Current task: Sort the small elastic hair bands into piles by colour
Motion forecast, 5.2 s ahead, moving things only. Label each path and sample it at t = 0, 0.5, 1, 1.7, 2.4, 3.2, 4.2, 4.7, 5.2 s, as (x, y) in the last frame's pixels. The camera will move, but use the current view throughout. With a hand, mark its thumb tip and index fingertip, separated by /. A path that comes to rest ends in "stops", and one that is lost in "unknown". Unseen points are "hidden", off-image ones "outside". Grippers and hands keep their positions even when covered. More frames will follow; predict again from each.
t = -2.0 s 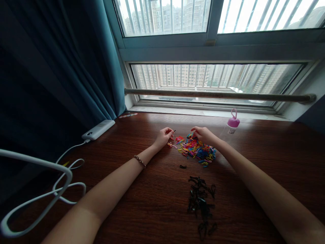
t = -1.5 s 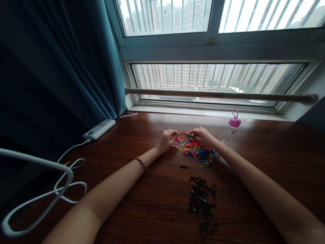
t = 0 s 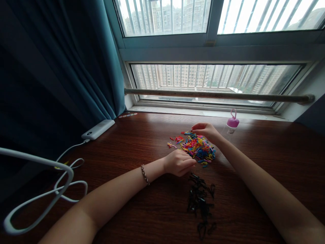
left hand: (193, 168)/(195, 166) (193, 168)/(195, 166) (182, 142)/(189, 137) (177, 137)/(180, 135) (182, 144)/(184, 138) (200, 178)/(208, 176) (182, 138)/(183, 139) (191, 151)/(196, 142) (187, 143)/(184, 140)
right hand: (193, 132)/(192, 129) (192, 134)/(190, 130) (200, 158)/(193, 157) (194, 144)/(190, 144) (192, 135)/(191, 135) (189, 141)/(187, 141) (192, 134)/(190, 131) (192, 145)/(191, 149) (197, 137)/(192, 138)

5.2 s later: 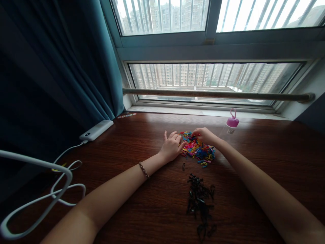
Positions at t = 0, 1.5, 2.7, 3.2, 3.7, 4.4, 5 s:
left hand: (186, 143)/(183, 140) (188, 146)/(190, 140) (183, 142)/(183, 135) (196, 171)/(201, 172) (192, 158)/(197, 155) (181, 139)/(182, 138) (172, 134)/(174, 132)
right hand: (197, 136)/(191, 138) (196, 136)/(193, 132) (195, 142)/(192, 142) (193, 137)/(187, 136) (197, 135)/(191, 134) (198, 136)/(193, 135) (191, 132)/(191, 132)

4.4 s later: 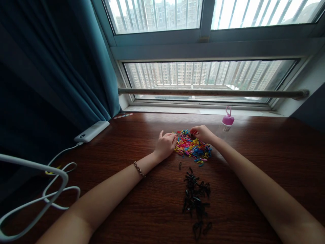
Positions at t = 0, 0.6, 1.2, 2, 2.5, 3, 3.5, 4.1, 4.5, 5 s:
left hand: (177, 138)/(178, 137) (168, 133)/(170, 131) (188, 161)/(199, 157) (180, 141)/(184, 138) (176, 147)/(187, 148) (181, 150)/(189, 152) (177, 143)/(183, 144) (174, 142)/(181, 142) (174, 140)/(180, 136) (180, 144)/(181, 144)
right hand: (195, 135)/(190, 134) (186, 131)/(187, 130) (206, 146)/(203, 148) (198, 155)/(197, 157) (198, 154)/(194, 153) (198, 155)/(194, 153) (194, 167)/(187, 160) (194, 167)/(187, 161) (194, 167)/(188, 162) (196, 163)/(190, 159)

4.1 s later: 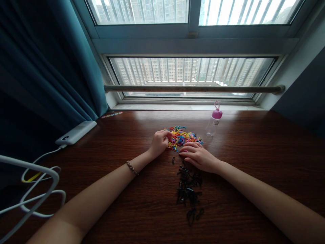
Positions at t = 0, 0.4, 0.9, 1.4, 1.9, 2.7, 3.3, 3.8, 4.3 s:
small black hair band: (179, 151) (179, 153) (182, 150) (173, 189) (173, 196) stops
left hand: (167, 138)/(173, 138) (167, 137)/(172, 132) (172, 140)/(173, 141) (171, 142)/(173, 142) (173, 140)/(173, 140) (188, 180)/(194, 181) (182, 148)/(185, 141) (173, 140)/(176, 133) (168, 133)/(171, 131)
right hand: (186, 160)/(179, 156) (186, 161)/(180, 156) (188, 156)/(182, 153) (181, 204)/(180, 201) (180, 174)/(175, 172) (193, 142)/(190, 138) (195, 142)/(190, 141) (197, 140)/(193, 138) (198, 139)/(196, 138)

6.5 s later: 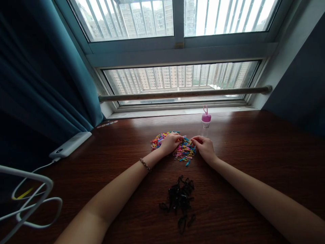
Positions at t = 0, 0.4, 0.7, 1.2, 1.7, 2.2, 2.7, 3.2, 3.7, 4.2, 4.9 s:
left hand: (182, 141)/(184, 140) (182, 141)/(184, 140) (181, 140)/(181, 141) (180, 139)/(181, 139) (182, 141)/(182, 142) (180, 138)/(181, 139) (182, 149)/(182, 150) (180, 140)/(184, 136) (177, 136)/(179, 134) (177, 137)/(178, 130) (178, 137)/(177, 138)
right hand: (192, 139)/(191, 141) (192, 139)/(190, 141) (192, 139)/(191, 141) (191, 139)/(190, 141) (187, 142)/(187, 141) (182, 152)/(179, 152) (189, 145)/(186, 144) (192, 141)/(187, 140) (192, 140)/(189, 143) (191, 141)/(188, 143) (189, 143)/(188, 144)

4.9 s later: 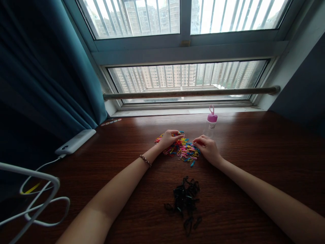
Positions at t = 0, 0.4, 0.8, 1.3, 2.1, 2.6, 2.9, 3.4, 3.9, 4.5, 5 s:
small black hair band: hidden hidden hidden (179, 132) (182, 161) (188, 169) stops
left hand: (183, 136)/(182, 138) (182, 136)/(182, 134) (181, 133)/(183, 137) (182, 132)/(182, 136) (182, 165)/(181, 163) (190, 150)/(191, 150) (189, 151)/(191, 153) (187, 147)/(189, 144) (186, 146)/(189, 143) (179, 142)/(187, 143) (185, 146)/(187, 142)

